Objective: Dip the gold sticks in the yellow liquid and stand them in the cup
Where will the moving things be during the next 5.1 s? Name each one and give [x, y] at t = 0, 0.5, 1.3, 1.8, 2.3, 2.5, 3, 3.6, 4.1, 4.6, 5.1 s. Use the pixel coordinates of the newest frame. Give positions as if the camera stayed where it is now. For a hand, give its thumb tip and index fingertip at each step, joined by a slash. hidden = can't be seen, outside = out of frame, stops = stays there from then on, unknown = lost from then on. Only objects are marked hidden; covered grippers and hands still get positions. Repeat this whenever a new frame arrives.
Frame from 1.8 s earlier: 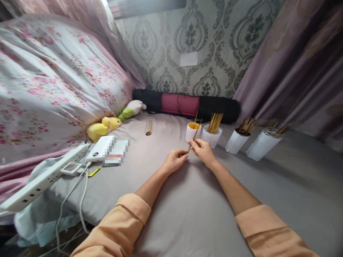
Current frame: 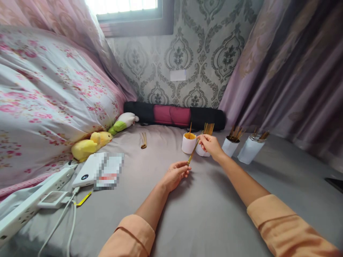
thin gold stick: [195, 148] [195, 148] [196, 139] [201, 121] [199, 124] [198, 126] [195, 130] stops
left hand: [190, 167]/[189, 163] [189, 166]/[189, 163] [182, 160]/[183, 160] [178, 159]/[180, 158] stops
right hand: [199, 135]/[197, 139] [202, 128]/[202, 133] [205, 118]/[205, 123] [212, 104]/[210, 109] [205, 108]/[203, 112] [203, 112]/[200, 116] [197, 121]/[194, 124] [196, 122]/[193, 126] [195, 125]/[192, 126] [197, 125]/[194, 126] [201, 124]/[198, 126]

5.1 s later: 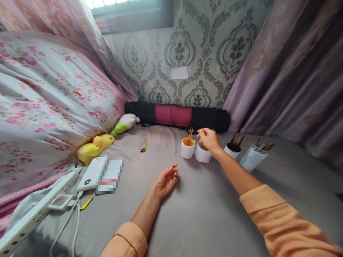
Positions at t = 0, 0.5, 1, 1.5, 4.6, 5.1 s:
left hand: [173, 168]/[176, 165] [174, 168]/[176, 166] [174, 168]/[176, 165] [170, 159]/[170, 158] [144, 150]/[145, 150] [144, 150]/[144, 150]
right hand: [200, 131]/[197, 132] [194, 143]/[192, 146] [188, 160]/[185, 164] [188, 163]/[186, 168] stops

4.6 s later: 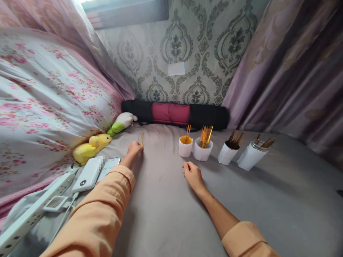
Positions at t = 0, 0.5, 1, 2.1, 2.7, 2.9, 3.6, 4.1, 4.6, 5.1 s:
thin gold stick: [141, 141] [141, 140] [142, 141] [144, 142] [150, 145] [154, 146] [168, 153] [168, 151] [172, 147] [180, 147]
left hand: [142, 149]/[142, 149] [142, 149]/[142, 149] [142, 146]/[141, 145] [149, 147]/[149, 145] [156, 150]/[156, 149] [160, 152]/[160, 151] [174, 162]/[175, 161] [175, 166]/[177, 163] [175, 168]/[178, 164] [176, 171]/[179, 166]

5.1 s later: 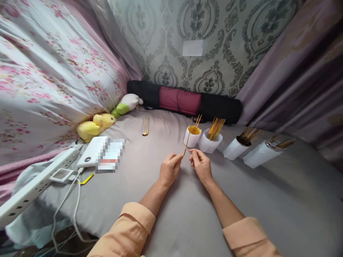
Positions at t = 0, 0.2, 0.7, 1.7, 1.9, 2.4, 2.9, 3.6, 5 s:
thin gold stick: [188, 137] [191, 141] [194, 149] [195, 149] [195, 149] [199, 149] [201, 149] [199, 150] [198, 152]
left hand: [181, 159]/[185, 155] [182, 160]/[185, 156] [182, 162]/[186, 158] [181, 161]/[184, 158] [180, 161]/[184, 158] [180, 161]/[184, 160] [181, 159]/[183, 158] [183, 157]/[184, 158] [188, 163]/[189, 163]

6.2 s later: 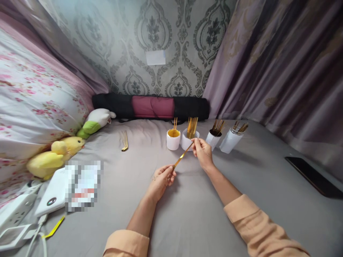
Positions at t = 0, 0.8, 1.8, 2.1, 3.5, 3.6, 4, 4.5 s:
thin gold stick: [183, 154] [184, 153] [189, 143] [192, 134] [176, 124] [175, 124] [174, 126] [174, 128]
left hand: [174, 166]/[175, 167] [172, 165]/[173, 166] [168, 164]/[170, 163] stops
right hand: [196, 138]/[192, 141] [199, 138]/[195, 140] [203, 123]/[201, 127] [206, 115]/[204, 120] [181, 108]/[179, 112] [179, 109]/[176, 113] [174, 114]/[172, 118] [173, 118]/[171, 122]

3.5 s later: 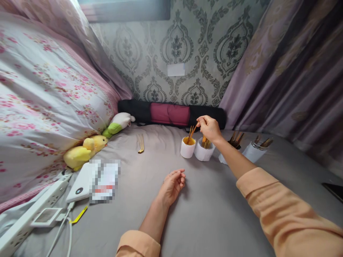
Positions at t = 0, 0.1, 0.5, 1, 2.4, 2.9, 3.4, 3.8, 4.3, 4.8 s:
right hand: [199, 117]/[196, 121] [197, 119]/[194, 122] [192, 123]/[189, 126] [190, 126]/[187, 130] [193, 126]/[190, 125] [194, 127]/[191, 126] [197, 132]/[194, 133] [198, 137]/[195, 139] [191, 153]/[188, 159] [190, 160]/[187, 165]

